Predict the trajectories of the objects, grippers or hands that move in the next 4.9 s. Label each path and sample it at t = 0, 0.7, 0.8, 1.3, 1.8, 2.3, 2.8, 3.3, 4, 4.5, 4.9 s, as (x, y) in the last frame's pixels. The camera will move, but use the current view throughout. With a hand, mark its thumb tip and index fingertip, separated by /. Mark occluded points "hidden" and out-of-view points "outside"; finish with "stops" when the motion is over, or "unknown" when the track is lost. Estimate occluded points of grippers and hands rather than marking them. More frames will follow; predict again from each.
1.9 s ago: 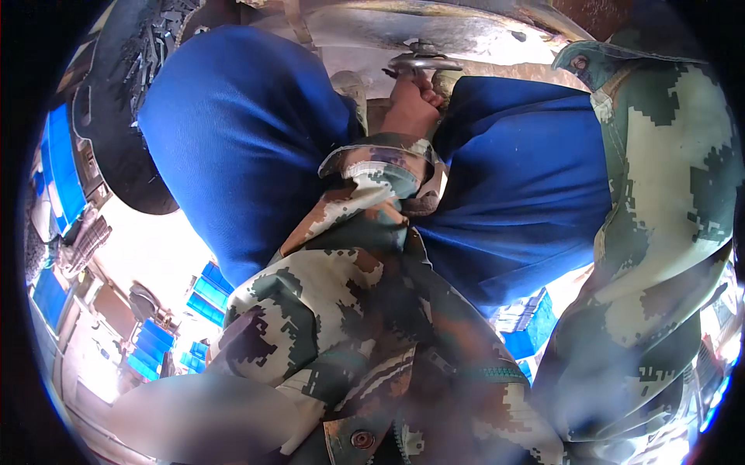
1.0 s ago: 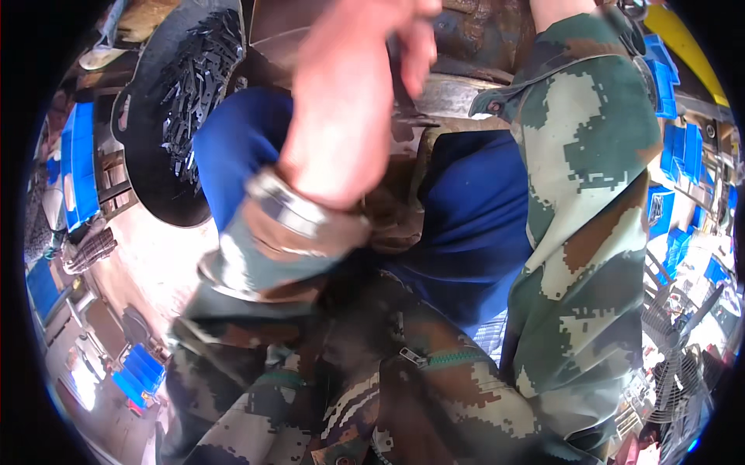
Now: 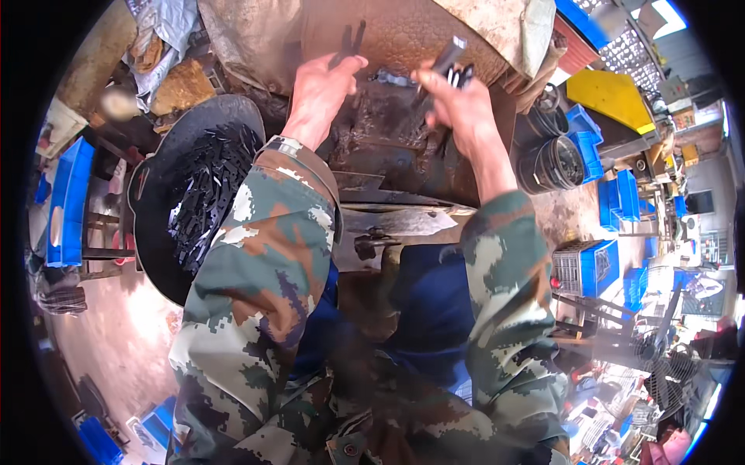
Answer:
hinged grinding jig with steel lever handle: (413, 114) (402, 194) (401, 190) (401, 190) (401, 190) (401, 190) (401, 190) (402, 192) (413, 102) (423, 86) (417, 84)
bundle of dark metal scissor blades: (456, 81) (426, 221) (437, 192) (461, 137) (471, 143) (477, 153) (467, 188) (426, 238) (475, 64) (468, 37) (468, 39)
small bunch of dark metal blade blanks: (350, 44) (373, 122) (371, 119) (409, 92) (373, 98) (380, 122) (374, 100) (349, 89) (385, 48) (386, 47) (299, 41)
dark metal scissor blade: hidden (388, 133) (388, 133) (427, 105) (433, 131) (441, 144) hidden hidden hidden hidden hidden
dark metal scissor blade: hidden hidden hidden hidden hidden (391, 128) (380, 125) (380, 125) (367, 86) (359, 65) (361, 67)
left hand: (357, 61)/(362, 62) (360, 128)/(359, 120) (359, 125)/(359, 118) (415, 107)/(418, 116) (370, 104)/(371, 111) (364, 129)/(375, 131) (363, 110)/(360, 112) (345, 100)/(341, 107) (380, 64)/(375, 64) (377, 66)/(376, 68) (287, 67)/(284, 69)
right hand: (423, 76)/(425, 72) (422, 230)/(402, 211) (425, 199)/(412, 190) (446, 105)/(439, 101) (451, 120)/(444, 121) (461, 131)/(451, 133) (484, 141)/(468, 147) (421, 239)/(404, 214) (436, 57)/(435, 57) (438, 34)/(438, 38) (435, 33)/(437, 34)

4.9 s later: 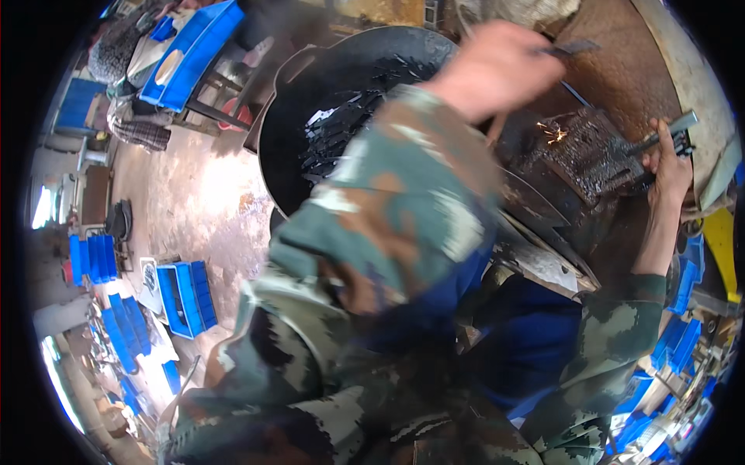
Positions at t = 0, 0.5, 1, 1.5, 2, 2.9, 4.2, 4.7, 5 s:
hinged grinding jig with steel lever handle: (623, 153) (620, 154) (618, 152) (616, 148) (617, 151) (573, 240) stops
bundle of dark metal scissor blades: (680, 148) (675, 148) (673, 145) (669, 139) (668, 138) (566, 290) (651, 246) (625, 276) (617, 272)
small bunch of dark metal blade blanks: (568, 50) (385, 81) (371, 94) (563, 81) (631, 95) (603, 132) (626, 158) (577, 159) (573, 161)
dark metal scissor blade: (576, 96) (576, 94) (572, 93) (572, 94) hidden hidden (613, 195) (627, 241) hidden
left hand: (549, 68)/(535, 61) (390, 88)/(376, 80) (367, 102)/(367, 102) (552, 84)/(556, 86) (627, 110)/(619, 122) (599, 145)/(580, 137) (621, 174)/(612, 182) (564, 156)/(557, 158) (562, 156)/(565, 154)
right hand: (661, 122)/(658, 122) (659, 120)/(657, 118) (657, 119)/(652, 119) (651, 116)/(651, 120) (651, 114)/(649, 117) (553, 289)/(564, 270) (654, 219)/(645, 218) (662, 250)/(647, 248) (651, 245)/(635, 247)

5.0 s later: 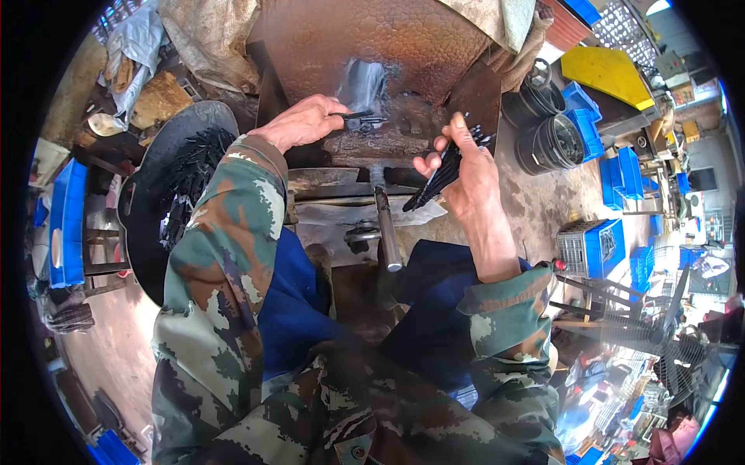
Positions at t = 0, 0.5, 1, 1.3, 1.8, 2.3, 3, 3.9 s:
hinged grinding jig with steel lever handle: (378, 183) (378, 183) (378, 185) (377, 179) (391, 98) (395, 78) (385, 73) (388, 73)
bundle of dark metal scissor blades: (445, 170) (437, 171) (413, 230) (413, 224) (446, 66) (436, 21) (428, 28) (432, 23)
small bunch of dark metal blade blanks: (354, 115) (343, 90) (326, 84) (328, 75) (347, 40) (368, 35) (178, 129) (188, 211)
dark metal scissor blade: (363, 120) (353, 115) (353, 115) (353, 115) (343, 83) (335, 59) stops
left hand: (339, 119)/(345, 115) (335, 103)/(332, 108) (319, 99)/(316, 108) (321, 91)/(320, 101) (343, 57)/(341, 62) (358, 55)/(357, 63) (180, 142)/(180, 149) (189, 215)/(188, 213)
right hand: (460, 119)/(446, 134) (408, 165)/(410, 157) (409, 231)/(388, 206) (393, 231)/(376, 205) (399, 65)/(407, 63) (399, 23)/(401, 27) (396, 18)/(400, 22) (396, 16)/(397, 23)

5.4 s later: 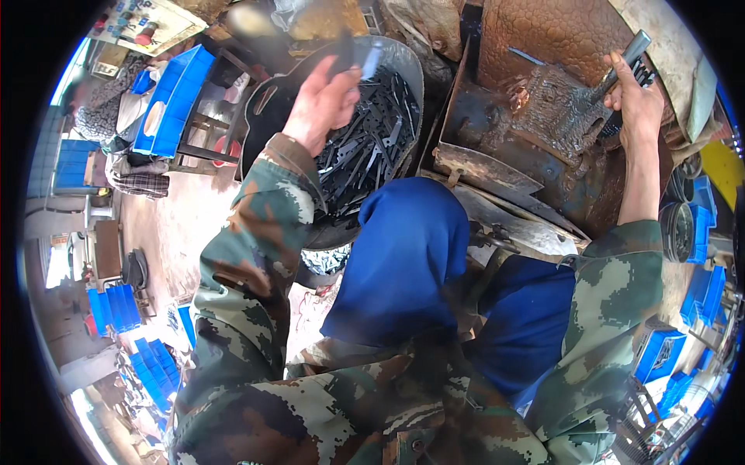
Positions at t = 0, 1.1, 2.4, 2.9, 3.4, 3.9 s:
hinged grinding jig with steel lever handle: (588, 102) (606, 99) (624, 78) (617, 85) (608, 95) (587, 101)
small bunch of dark metal blade blanks: (353, 64) (591, 68) (599, 60) (604, 66) (600, 66) (531, 22)
left hand: (359, 73)/(360, 70) (587, 87)/(578, 97) (585, 64)/(592, 94) (578, 64)/(585, 92) (579, 67)/(579, 88) (544, 41)/(539, 48)
right hand: (612, 57)/(611, 60) (619, 63)/(618, 66) (626, 68)/(616, 69) (621, 64)/(622, 77) (617, 60)/(618, 72) (611, 56)/(608, 61)

